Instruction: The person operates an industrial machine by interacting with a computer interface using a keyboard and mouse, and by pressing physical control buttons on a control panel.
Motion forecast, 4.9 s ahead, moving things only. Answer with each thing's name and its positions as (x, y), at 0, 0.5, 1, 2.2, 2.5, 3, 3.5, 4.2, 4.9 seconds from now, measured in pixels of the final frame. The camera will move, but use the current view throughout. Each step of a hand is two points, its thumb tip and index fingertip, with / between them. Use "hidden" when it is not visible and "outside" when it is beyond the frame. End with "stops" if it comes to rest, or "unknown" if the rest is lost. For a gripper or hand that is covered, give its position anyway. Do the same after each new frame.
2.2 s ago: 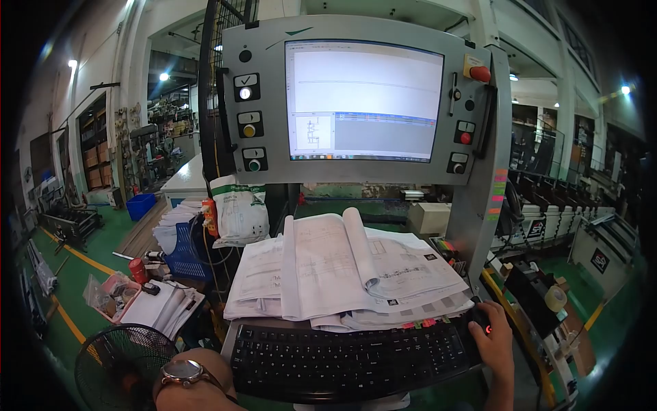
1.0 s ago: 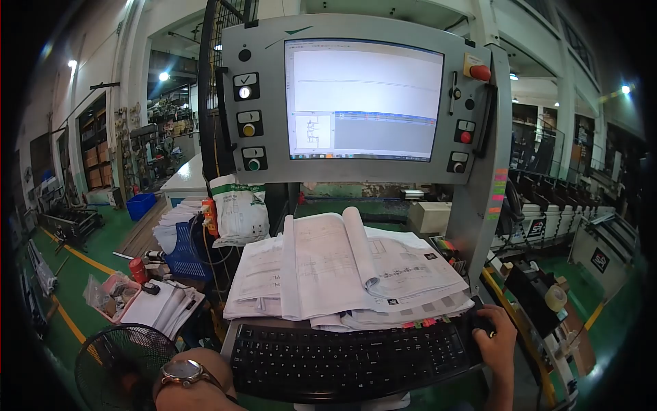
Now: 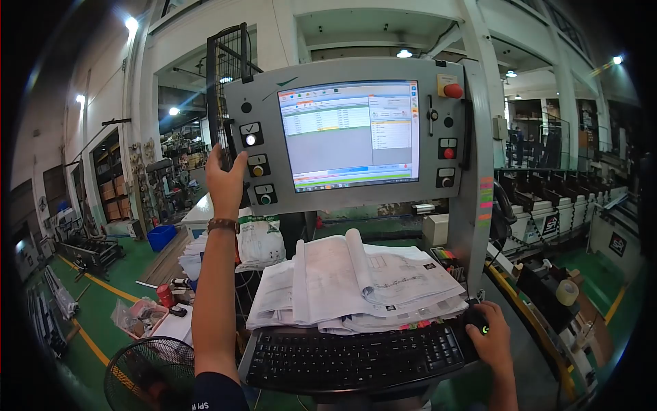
left hand: (242, 154)/(222, 144) (250, 154)/(246, 159) (251, 151)/(244, 166) (253, 151)/(245, 167) (251, 154)/(246, 169) (249, 162)/(248, 170) stops

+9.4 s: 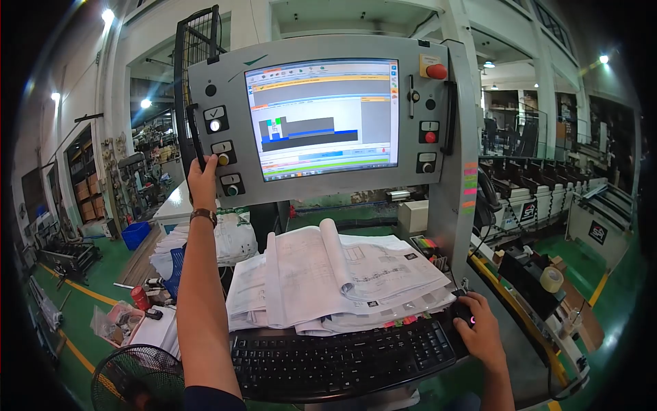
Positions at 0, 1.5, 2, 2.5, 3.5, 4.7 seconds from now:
left hand: (212, 154)/(212, 159) (213, 155)/(211, 159) (213, 157)/(212, 160) (204, 156)/(202, 158) (204, 156)/(205, 157) (232, 190)/(213, 173)

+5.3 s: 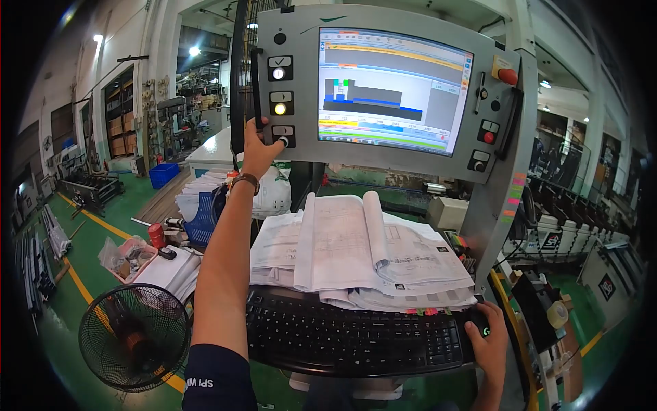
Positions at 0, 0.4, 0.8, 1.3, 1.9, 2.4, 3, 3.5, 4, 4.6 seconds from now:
left hand: (281, 142)/(265, 121) (283, 142)/(265, 121) (281, 141)/(263, 122) (266, 134)/(255, 117) (269, 130)/(257, 117) (272, 132)/(248, 114) (266, 131)/(254, 117) stops

